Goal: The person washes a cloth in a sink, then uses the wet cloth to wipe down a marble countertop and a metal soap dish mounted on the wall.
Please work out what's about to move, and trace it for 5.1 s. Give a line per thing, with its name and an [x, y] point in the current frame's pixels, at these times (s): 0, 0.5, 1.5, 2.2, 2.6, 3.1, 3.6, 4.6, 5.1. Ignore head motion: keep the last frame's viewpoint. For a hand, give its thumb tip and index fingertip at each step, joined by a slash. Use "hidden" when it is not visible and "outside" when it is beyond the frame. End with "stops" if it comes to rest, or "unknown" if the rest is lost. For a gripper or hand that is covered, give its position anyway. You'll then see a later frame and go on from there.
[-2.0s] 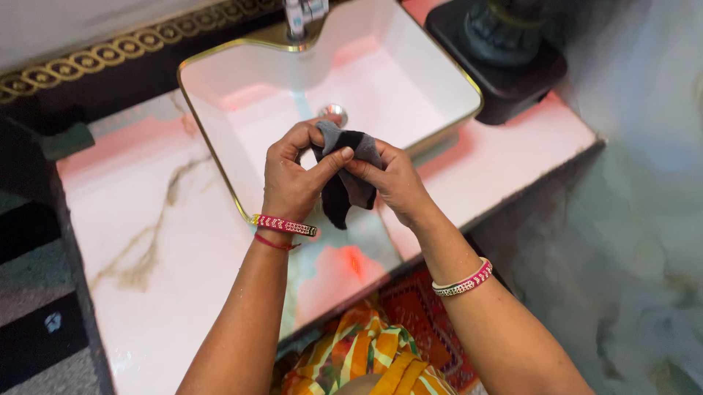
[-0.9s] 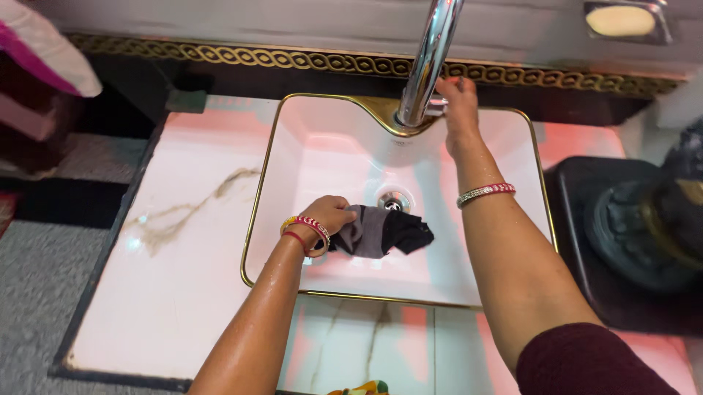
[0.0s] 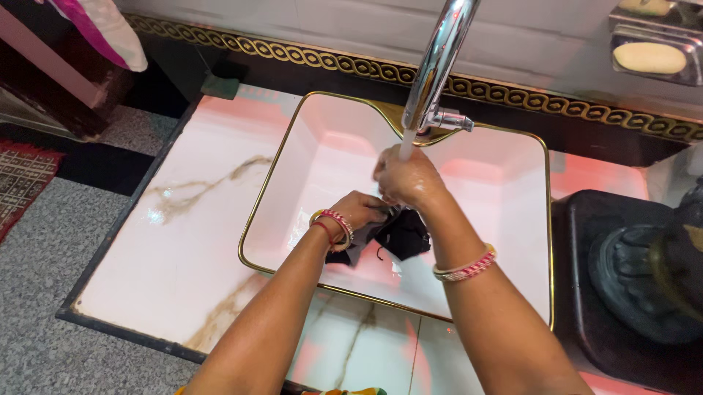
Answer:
black and grey cloth: [390, 234] [382, 194] hidden [373, 183] [382, 194] [395, 211] [397, 205] [318, 188] [320, 188]
left hand: [382, 219]/[387, 210] [373, 154]/[358, 157] [390, 181]/[390, 176] [364, 154]/[374, 174] [355, 156]/[364, 175] [416, 193]/[404, 189] [415, 186]/[397, 185] [321, 163]/[306, 170] [331, 159]/[310, 162]
right hand: [381, 176]/[379, 179] [400, 168]/[394, 168] [389, 160]/[390, 170] [381, 170]/[380, 182] [370, 174]/[371, 180] [431, 179]/[433, 178] [454, 93]/[473, 82] [409, 203]/[407, 200] [399, 201]/[400, 190]

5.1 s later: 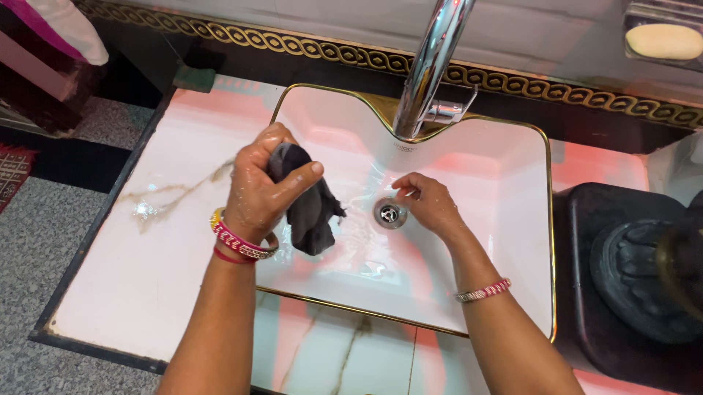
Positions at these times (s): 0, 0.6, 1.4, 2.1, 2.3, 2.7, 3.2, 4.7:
black and grey cloth: [306, 201] [491, 148] [437, 276] [381, 211] [350, 165] [313, 207] [301, 189] [321, 175]
left hand: [318, 168]/[294, 172] [384, 177]/[383, 152] [374, 227]/[366, 209] [337, 213]/[331, 195] [312, 201]/[310, 187] [256, 185]/[252, 160] [269, 179]/[245, 149] [256, 176]/[254, 158]
right hand: [395, 201]/[396, 189] [494, 150]/[495, 127] [441, 265]/[466, 254] [381, 203]/[382, 187] [346, 158]/[344, 144] [318, 205]/[303, 197] [292, 166]/[295, 163] [286, 198]/[297, 165]

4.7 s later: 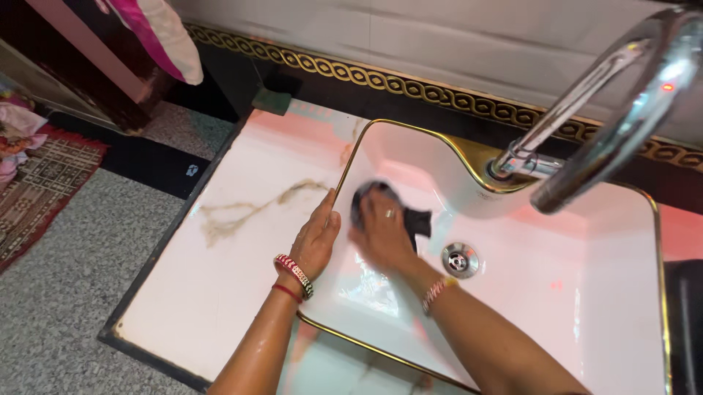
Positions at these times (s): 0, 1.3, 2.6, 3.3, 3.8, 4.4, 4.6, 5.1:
black and grey cloth: [390, 214] [461, 177] [615, 223] [564, 337] [536, 282] [488, 245] [455, 239] [396, 180]
left hand: [334, 214]/[329, 192] [360, 223]/[334, 188] [360, 232]/[335, 190] [360, 236]/[335, 189] [359, 241]/[335, 189] [358, 234]/[336, 187] [355, 230]/[335, 188] [360, 225]/[336, 184]
right hand: [352, 234]/[366, 200] [438, 188]/[452, 165] [575, 235]/[632, 211] [514, 353]/[566, 332] [494, 272]/[534, 256] [442, 243]/[487, 215] [409, 243]/[444, 214] [356, 202]/[376, 165]

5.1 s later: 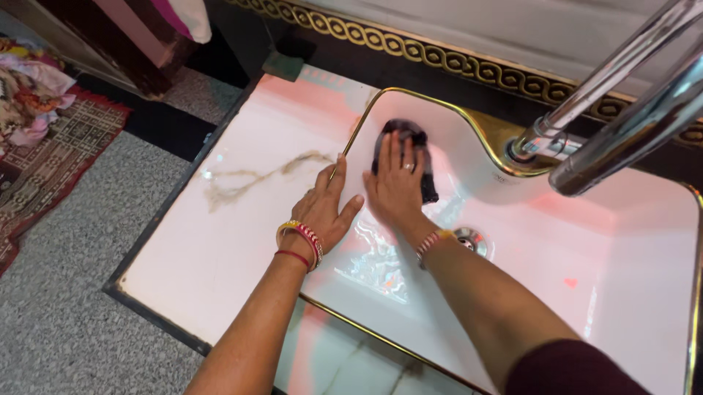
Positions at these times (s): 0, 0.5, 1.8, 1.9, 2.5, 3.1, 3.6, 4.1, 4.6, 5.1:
black and grey cloth: [404, 156] [387, 148] [549, 345] [511, 323] [564, 335] [489, 247] [411, 159] [460, 250] [470, 246] [418, 199]
left hand: [360, 199]/[338, 155] [348, 191]/[327, 151] [338, 202]/[331, 160] stops
right hand: [361, 177]/[384, 138] [359, 138]/[389, 119] [502, 356]/[538, 341] [453, 329]/[495, 314] [487, 341]/[548, 318] [449, 286]/[465, 237] [374, 169]/[394, 140] [435, 288]/[436, 247] [457, 276]/[448, 241] [381, 229]/[397, 186]

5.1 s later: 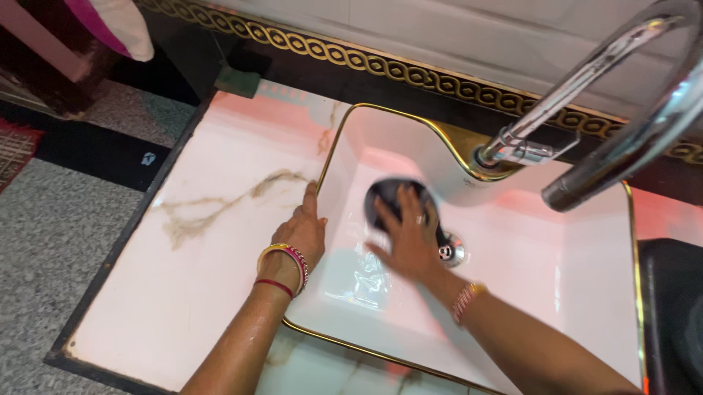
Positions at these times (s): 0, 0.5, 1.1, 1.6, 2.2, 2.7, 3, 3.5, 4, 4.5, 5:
black and grey cloth: [401, 211] [360, 207] [334, 211] [316, 220] [346, 369] [459, 351] outside [613, 301] [548, 222] [421, 157] [440, 285]
left hand: [321, 222]/[308, 182] [323, 219]/[309, 179] [263, 200]/[326, 210] [259, 185]/[330, 202] [330, 219]/[308, 180] [327, 283]/[326, 218] [377, 305]/[345, 263] [503, 364]/[443, 356] [491, 356]/[443, 347] [457, 359]/[440, 348] [467, 355]/[454, 346]
right hand: [368, 244]/[379, 200] [326, 225]/[348, 195] [292, 214]/[339, 170] [298, 186]/[353, 178] [350, 315]/[359, 305] [427, 339]/[416, 320] [423, 343]/[417, 336] [542, 303]/[555, 275] [466, 245]/[492, 206] [350, 184]/[370, 146] [403, 319]/[378, 281]

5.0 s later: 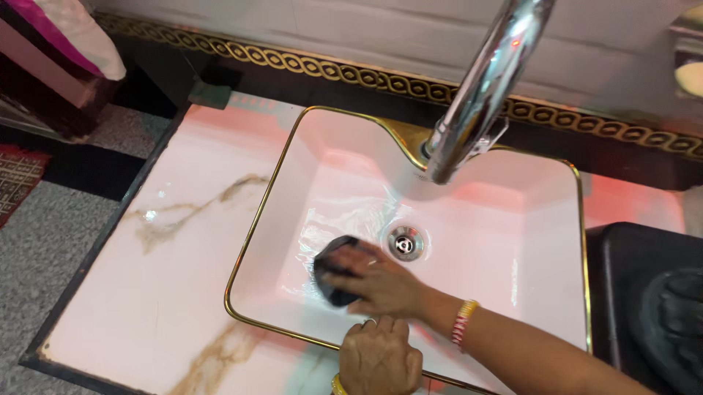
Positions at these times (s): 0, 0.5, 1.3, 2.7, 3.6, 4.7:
black and grey cloth: [344, 270] [431, 288] [431, 288] [398, 269] [345, 168] [495, 237]
chrome faucet handle: [488, 142] [472, 142] stops
left hand: [409, 348]/[398, 339] [396, 201]/[413, 213] [351, 206]/[364, 197] [435, 204]/[422, 204] [442, 240]/[447, 242] [426, 236]/[419, 239]
right hand: [352, 315]/[325, 278] [483, 120]/[479, 124] [398, 222]/[395, 220] [407, 206]/[413, 197] [309, 158]/[335, 140] [443, 237]/[486, 204]

